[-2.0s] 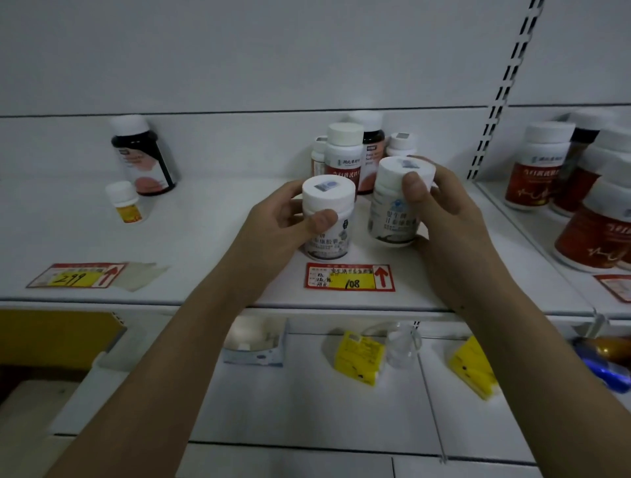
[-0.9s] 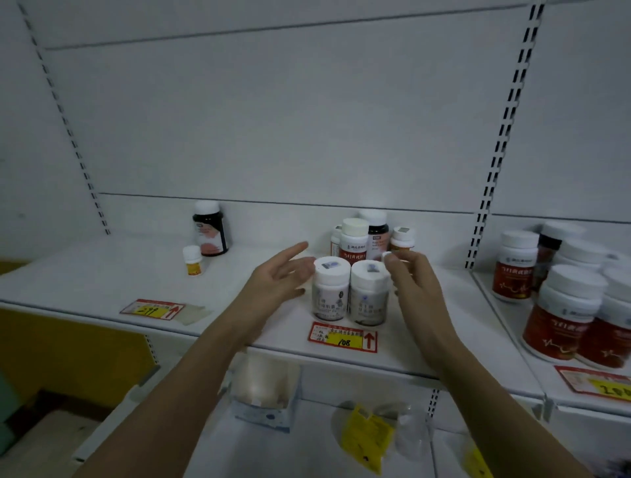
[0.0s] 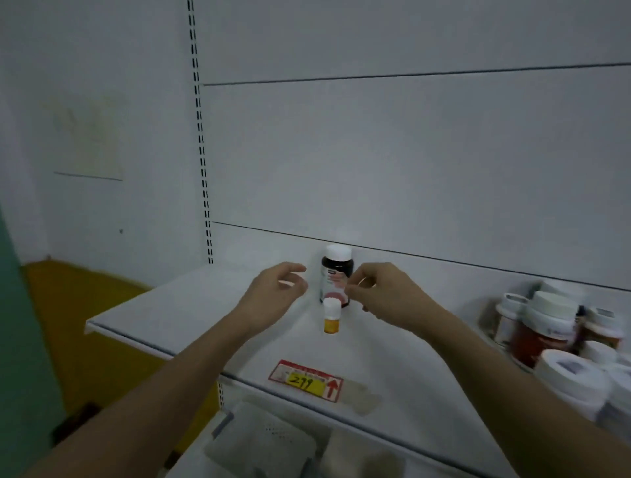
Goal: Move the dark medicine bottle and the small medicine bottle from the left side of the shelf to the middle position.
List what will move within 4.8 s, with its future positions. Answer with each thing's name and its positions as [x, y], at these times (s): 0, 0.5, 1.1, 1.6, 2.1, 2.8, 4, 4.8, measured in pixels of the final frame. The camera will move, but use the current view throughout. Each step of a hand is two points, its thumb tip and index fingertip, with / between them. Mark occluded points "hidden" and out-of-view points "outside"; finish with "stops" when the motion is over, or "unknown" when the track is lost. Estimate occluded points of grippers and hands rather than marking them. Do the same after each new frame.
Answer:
dark medicine bottle with pink label: [336, 273] [336, 275] [334, 280] [331, 284] [324, 275] [299, 298] [302, 318] [301, 318]
small white bottle with yellow label: [332, 315] [332, 315] [351, 294] [357, 295] [368, 280] [367, 321] [366, 345] [357, 309]
left hand: [306, 278]/[307, 266] [325, 262]/[331, 245] [325, 258]/[329, 257] [327, 266]/[326, 259] [325, 253]/[330, 245] [298, 268]/[301, 259] [291, 291]/[309, 288] [247, 235]/[243, 220]
right hand: [345, 286]/[346, 290] [337, 286]/[332, 283] [349, 289]/[354, 280] [355, 285]/[357, 279] [367, 267]/[364, 265] [367, 304]/[364, 298] [360, 334]/[366, 320] [348, 297]/[360, 285]

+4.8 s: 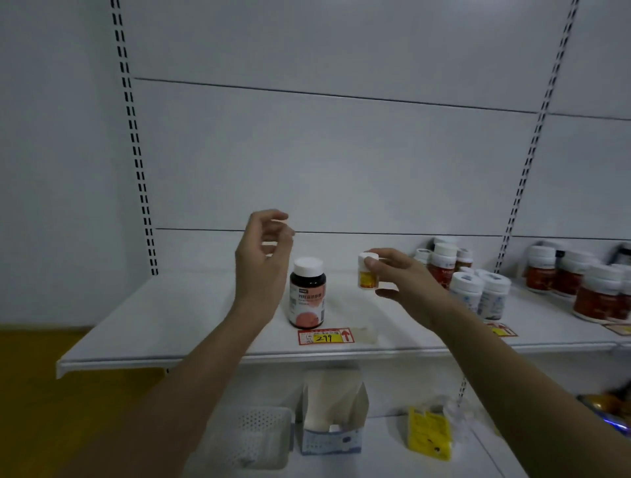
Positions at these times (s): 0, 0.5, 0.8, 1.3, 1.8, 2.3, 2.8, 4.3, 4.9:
small white bottle with yellow label: [368, 270] [421, 278] [552, 302] outside outside outside outside outside outside
left hand: [286, 229]/[287, 217] [430, 296]/[415, 271] [557, 318]/[537, 288] outside outside outside outside outside outside
right hand: [369, 261]/[362, 255] [424, 266]/[415, 261] [562, 285]/[557, 274] outside outside outside outside outside outside

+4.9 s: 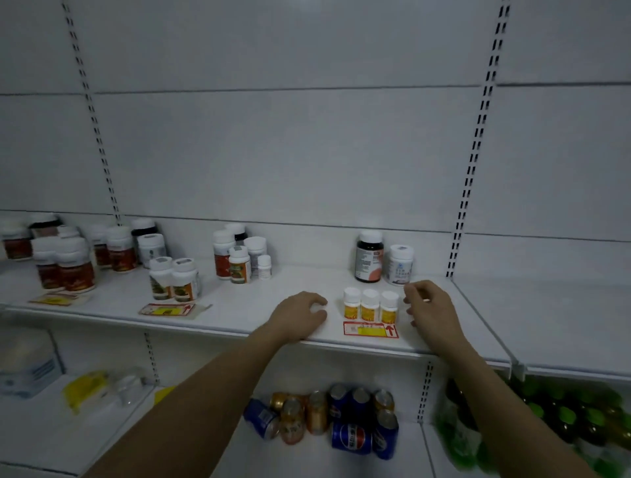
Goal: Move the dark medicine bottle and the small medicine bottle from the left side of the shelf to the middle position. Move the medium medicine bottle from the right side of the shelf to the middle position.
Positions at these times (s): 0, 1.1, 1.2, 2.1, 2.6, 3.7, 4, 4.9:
white bottle with red label: [15, 236] [15, 236] [15, 236] [15, 236] [4, 228] outside outside [13, 239]
left hand: [326, 311]/[326, 304] outside outside outside/[1, 207] outside/[8, 205] outside outside outside/[4, 209]
right hand: [409, 283]/[404, 290] outside outside [35, 199]/[32, 203] [55, 213]/[60, 215] outside outside [55, 220]/[62, 219]

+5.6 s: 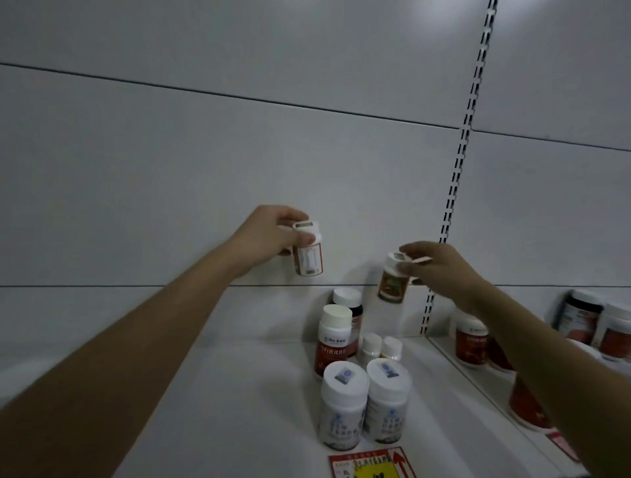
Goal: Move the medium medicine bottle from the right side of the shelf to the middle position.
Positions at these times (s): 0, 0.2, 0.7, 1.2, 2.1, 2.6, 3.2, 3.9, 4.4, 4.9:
medium bottle with orange and green label: [308, 248] [335, 232] [604, 307] outside outside outside outside outside [613, 342] [618, 349]
medium bottle with orange and green label: [395, 278] [414, 255] outside outside outside outside stops
left hand: [310, 238]/[309, 220] [341, 211]/[340, 199] outside/[591, 254] outside outside outside outside outside [627, 340]/[608, 330] outside/[615, 320]
right hand: [398, 265]/[398, 250] [422, 236]/[414, 230] outside outside outside outside outside outside outside outside

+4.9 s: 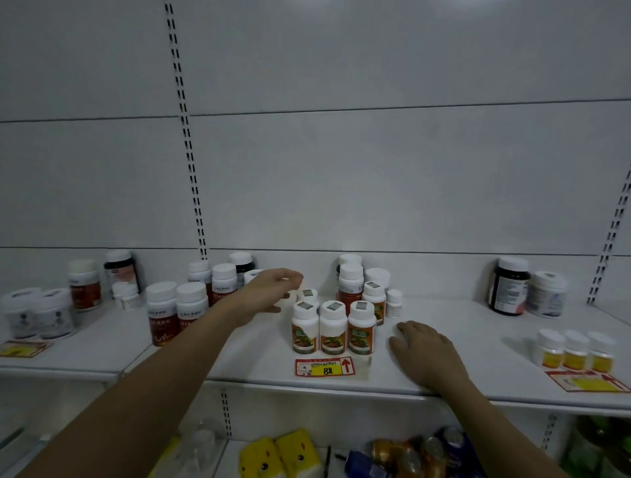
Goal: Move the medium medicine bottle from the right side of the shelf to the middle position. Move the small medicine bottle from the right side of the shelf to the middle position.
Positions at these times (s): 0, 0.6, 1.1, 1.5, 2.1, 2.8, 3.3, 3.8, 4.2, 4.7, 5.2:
small white bottle with yellow label: [120, 294] [120, 294] [120, 294] [120, 294] [120, 294] [125, 301] [119, 306] [46, 265] [33, 285] [279, 453] outside
small white bottle with yellow label: [130, 297] [130, 297] [130, 297] [130, 297] [130, 297] [135, 298] [139, 299] [69, 275] [61, 296] outside outside
left hand: [300, 277]/[302, 275] [168, 301]/[170, 293] outside outside [94, 273]/[110, 267] [130, 281]/[110, 291] [123, 299]/[135, 291] [41, 256]/[57, 245] [33, 271]/[53, 254] [285, 428]/[300, 402] outside
right hand: [392, 334]/[398, 321] [308, 261]/[311, 278] [71, 327]/[96, 340] [55, 339]/[59, 347] [126, 280]/[138, 276] [144, 288]/[147, 280] [139, 289]/[140, 280] [74, 263]/[70, 254] [73, 275]/[56, 267] [355, 451]/[317, 412] outside

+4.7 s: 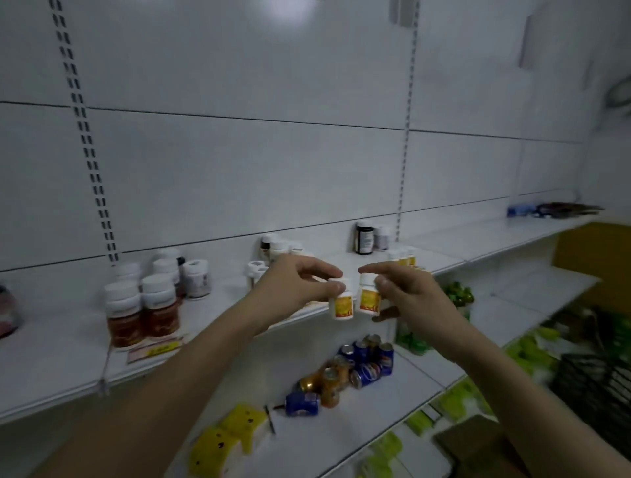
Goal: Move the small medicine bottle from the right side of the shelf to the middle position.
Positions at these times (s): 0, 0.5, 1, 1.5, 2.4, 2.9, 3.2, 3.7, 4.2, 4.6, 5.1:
small white bottle with yellow label: [342, 299] [453, 284] [400, 241] [381, 227] [377, 240] [379, 251] [378, 254] [377, 257] [378, 257] [378, 257] hidden
small white bottle with yellow label: [370, 294] [473, 284] [426, 239] [396, 217] [389, 231] [392, 240] [393, 245] [392, 249] [391, 250] [391, 250] hidden
left hand: [342, 287]/[342, 275] [453, 275]/[452, 267] [401, 234]/[397, 227] [382, 221]/[379, 216] [380, 237]/[375, 230] [385, 250]/[380, 243] [382, 250]/[379, 247] [379, 248]/[373, 250] [379, 247]/[376, 249] [369, 241]/[370, 242] [330, 228]/[328, 231]
right hand: [377, 276]/[357, 270] [483, 271]/[465, 266] [430, 228]/[420, 228] [398, 210]/[391, 207] [387, 225]/[384, 223] [395, 236]/[383, 233] [397, 243]/[385, 240] [393, 245]/[387, 245] [392, 246]/[386, 247] [387, 233]/[382, 241] [354, 218]/[356, 225]

